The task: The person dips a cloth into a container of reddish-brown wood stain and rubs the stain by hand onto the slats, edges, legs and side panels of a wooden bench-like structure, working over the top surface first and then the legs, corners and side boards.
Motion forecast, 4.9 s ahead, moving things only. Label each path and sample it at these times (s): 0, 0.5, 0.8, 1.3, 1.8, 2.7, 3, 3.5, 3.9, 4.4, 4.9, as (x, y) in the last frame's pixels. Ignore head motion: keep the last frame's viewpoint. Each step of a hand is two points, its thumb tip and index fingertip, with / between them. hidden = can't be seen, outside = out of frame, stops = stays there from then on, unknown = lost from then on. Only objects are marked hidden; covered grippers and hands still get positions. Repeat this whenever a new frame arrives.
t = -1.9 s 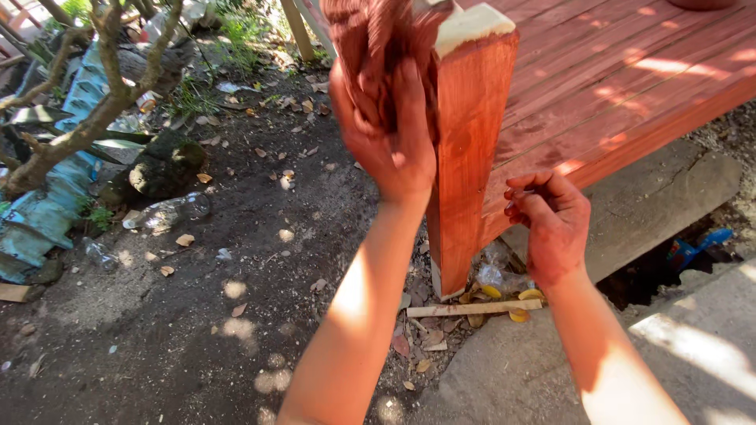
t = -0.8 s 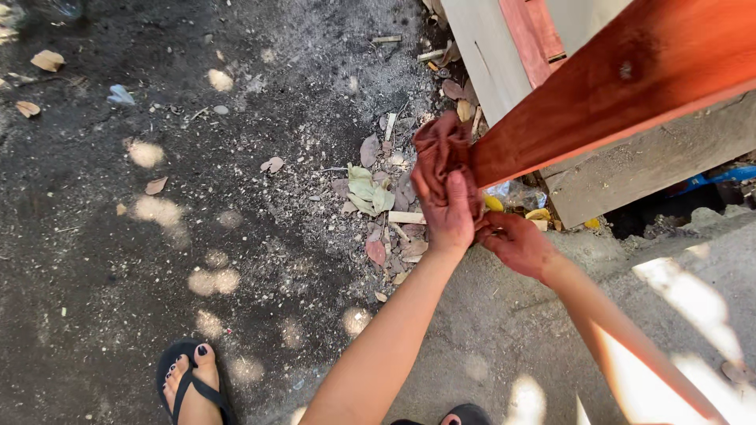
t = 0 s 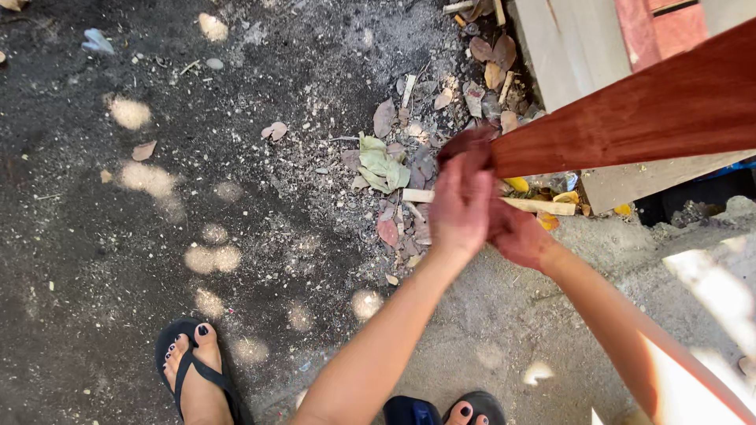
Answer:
reddish-brown stained cloth: (469, 151) (467, 153) (495, 148) (491, 180) (491, 231) (437, 160) (435, 157) (441, 153) (451, 164) (437, 156) (453, 152)
left hand: (479, 169)/(463, 152) (482, 160)/(467, 144) (510, 173)/(491, 150) (515, 201)/(510, 188) (472, 196)/(491, 170) (450, 142)/(409, 146) (454, 144)/(410, 140) (459, 164)/(424, 136) (463, 170)/(440, 149) (449, 180)/(427, 148) (470, 166)/(442, 134)
right hand: (488, 231)/(475, 209) (503, 238)/(499, 224) (492, 230)/(483, 206) (504, 230)/(509, 189) (511, 222)/(486, 208) (512, 249)/(505, 247) (509, 243)/(504, 237) (512, 247)/(509, 239) (502, 248)/(497, 242) (511, 243)/(507, 236) (514, 251)/(510, 244)

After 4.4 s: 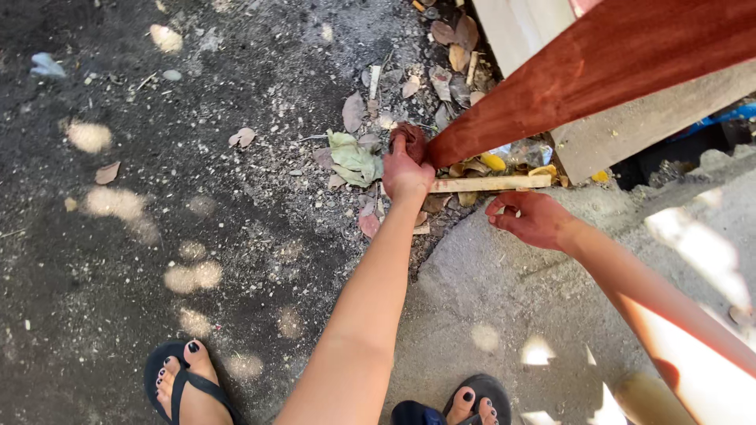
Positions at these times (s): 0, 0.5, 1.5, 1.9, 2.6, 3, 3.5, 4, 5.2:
left hand: (426, 164)/(400, 135) (442, 146)/(412, 118) unknown
right hand: (493, 219)/(489, 213) (497, 227)/(492, 221) (504, 155)/(481, 134) (577, 106)/(547, 78) unknown

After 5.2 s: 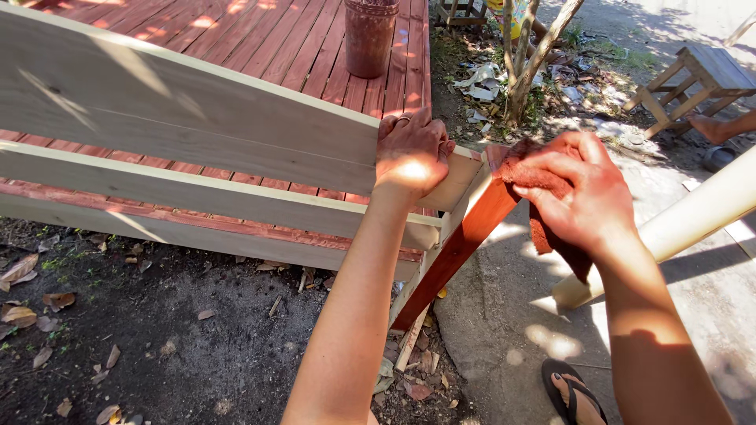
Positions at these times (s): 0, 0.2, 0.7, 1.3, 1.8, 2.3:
reddish-brown stained cloth: (541, 183) (523, 157) (530, 188) (521, 236) (494, 154) (503, 175)
left hand: (449, 145)/(438, 142) (447, 149)/(439, 145) (442, 152)/(434, 151) (437, 155)/(428, 156) (438, 155)/(430, 154) (442, 152)/(434, 148)
right hand: (524, 191)/(515, 173) (504, 152)/(501, 136) (508, 163)/(504, 146) (522, 218)/(529, 199) (469, 155)/(470, 138) (490, 210)/(488, 179)

